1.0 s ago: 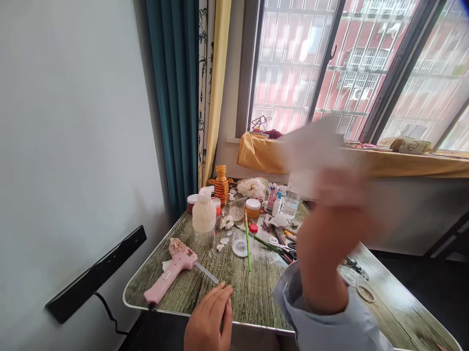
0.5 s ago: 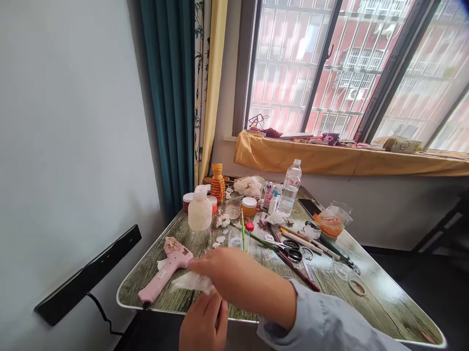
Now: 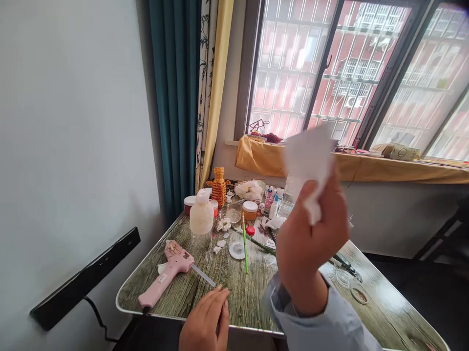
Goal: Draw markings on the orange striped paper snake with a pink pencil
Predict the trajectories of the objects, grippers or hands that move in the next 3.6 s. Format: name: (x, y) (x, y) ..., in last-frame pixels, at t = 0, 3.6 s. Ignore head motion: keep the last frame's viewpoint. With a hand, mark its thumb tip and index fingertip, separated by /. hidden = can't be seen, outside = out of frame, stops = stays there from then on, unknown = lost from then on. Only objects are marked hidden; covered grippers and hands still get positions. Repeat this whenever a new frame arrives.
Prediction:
white tissue: (309, 164) (195, 221)
right hand: (222, 223)/(198, 220) (214, 242)/(196, 230)

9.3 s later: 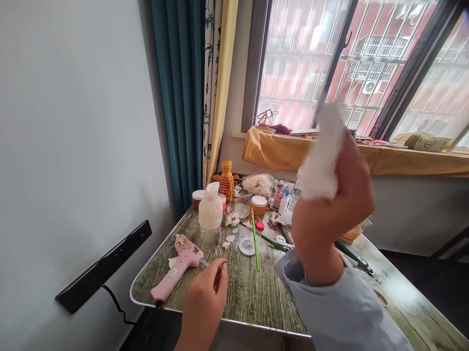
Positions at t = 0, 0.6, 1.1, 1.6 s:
white tissue: hidden hidden (209, 214) (275, 205)
left hand: (222, 267)/(226, 267) (222, 269)/(227, 268) (223, 268)/(228, 268) (238, 261)/(242, 255)

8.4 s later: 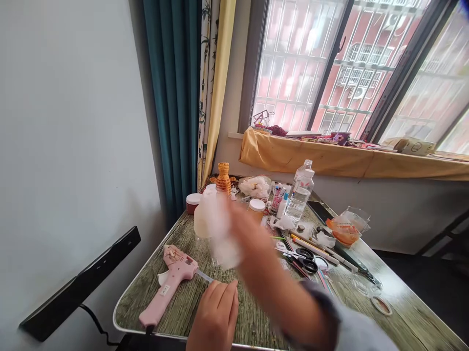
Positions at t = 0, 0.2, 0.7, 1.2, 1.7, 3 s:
white tissue: hidden (332, 159) (227, 226) (213, 273) (278, 258) (279, 260)
left hand: (230, 299)/(236, 286) (231, 298)/(237, 287) (231, 296)/(238, 288) (230, 297)/(238, 290) (210, 222)/(188, 204) (208, 214)/(200, 202)

